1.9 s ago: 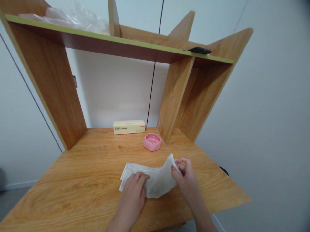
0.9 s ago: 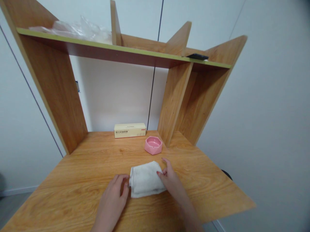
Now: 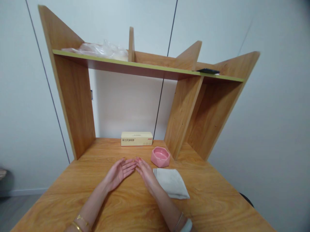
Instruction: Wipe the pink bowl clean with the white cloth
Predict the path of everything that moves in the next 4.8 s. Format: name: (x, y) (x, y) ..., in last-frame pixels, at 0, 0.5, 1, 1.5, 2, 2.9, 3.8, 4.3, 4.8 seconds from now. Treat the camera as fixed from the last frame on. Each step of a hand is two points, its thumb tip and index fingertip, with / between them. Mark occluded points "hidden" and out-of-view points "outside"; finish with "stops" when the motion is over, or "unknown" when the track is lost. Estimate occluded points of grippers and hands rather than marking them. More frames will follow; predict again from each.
left hand: (128, 159)/(134, 159) (128, 165)/(132, 161) stops
right hand: (139, 159)/(136, 157) (141, 162)/(136, 161) (140, 163)/(136, 162) (140, 164)/(136, 162) (140, 164)/(136, 163) (139, 166)/(135, 162) stops

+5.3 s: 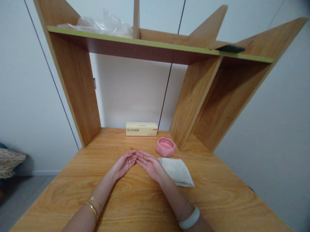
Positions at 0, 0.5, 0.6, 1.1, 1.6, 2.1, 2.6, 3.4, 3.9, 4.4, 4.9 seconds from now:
left hand: (133, 155)/(135, 152) (133, 155)/(136, 152) (133, 155)/(136, 151) (133, 156)/(135, 152) (133, 155)/(136, 152) (133, 157)/(135, 152) (133, 156)/(136, 152) (133, 156)/(136, 152) (133, 156)/(135, 152) (134, 156)/(136, 153) (145, 153)/(147, 153)
right hand: (143, 158)/(140, 152) (143, 158)/(140, 152) (144, 158)/(140, 152) (143, 158)/(140, 152) (143, 158)/(140, 153) (144, 158)/(140, 152) (144, 158)/(140, 152) (143, 158)/(140, 153) (144, 158)/(140, 153) (148, 154)/(144, 150) (171, 181)/(171, 171)

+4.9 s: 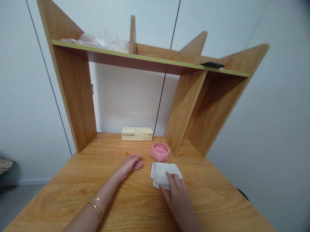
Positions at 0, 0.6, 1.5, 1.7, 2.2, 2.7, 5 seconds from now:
pink faceted bowl: (160, 151) (150, 151) (137, 149) (129, 151) (128, 152) (128, 152) (103, 153)
white cloth: (166, 175) (166, 175) (166, 175) (166, 175) (166, 175) (166, 178) (94, 179)
right hand: (164, 186)/(165, 175) (165, 190)/(163, 179) (165, 190)/(163, 179) (165, 190)/(163, 179) (165, 190)/(163, 179) (165, 186)/(163, 178) (114, 152)/(118, 146)

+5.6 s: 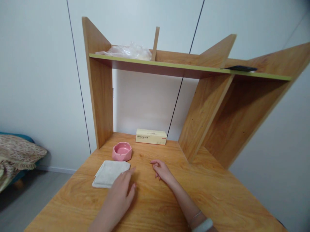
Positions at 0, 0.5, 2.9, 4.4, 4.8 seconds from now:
pink faceted bowl: (122, 152) (122, 152) (135, 153) (150, 165) (151, 161)
white cloth: (111, 174) (111, 174) (168, 168) (160, 162) (159, 167)
left hand: (132, 187)/(135, 172) (163, 184)/(171, 169) (134, 152)/(133, 150) (147, 171)/(144, 152) (153, 171)/(142, 150)

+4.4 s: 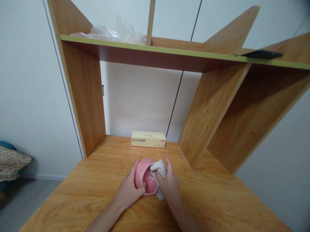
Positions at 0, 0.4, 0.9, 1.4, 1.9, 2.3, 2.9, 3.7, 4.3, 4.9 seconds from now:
pink faceted bowl: (147, 177) (148, 173) (145, 176) (144, 182) (144, 182) (145, 188) (144, 185) (146, 181) (147, 179) (146, 186)
white cloth: (159, 173) (159, 179) (158, 179) (156, 180) (156, 181) (156, 181) (155, 182) (155, 184) (155, 187) (156, 187)
left hand: (143, 185)/(140, 160) (150, 186)/(138, 158) (141, 178)/(137, 159) (142, 181)/(140, 160) (139, 177)/(138, 157) (143, 175)/(139, 157) (141, 180)/(142, 161) (140, 181)/(139, 160) (149, 184)/(138, 158) (149, 185)/(139, 159)
right hand: (157, 172)/(163, 157) (158, 169)/(160, 160) (158, 170)/(165, 156) (153, 172)/(160, 156) (155, 171)/(157, 154) (154, 169)/(155, 157) (155, 171)/(159, 156) (157, 171)/(160, 156) (156, 169)/(161, 157) (157, 169)/(163, 155)

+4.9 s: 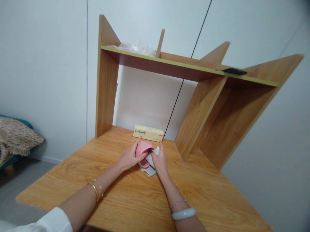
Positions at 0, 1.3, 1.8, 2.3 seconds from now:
pink faceted bowl: (144, 153) (130, 141) (156, 133) hidden
left hand: (145, 157)/(140, 139) (126, 140)/(125, 138) (138, 145)/(134, 136) (139, 148)/(138, 151)
right hand: (153, 151)/(160, 142) (150, 142)/(149, 141) (163, 136)/(160, 137) unknown

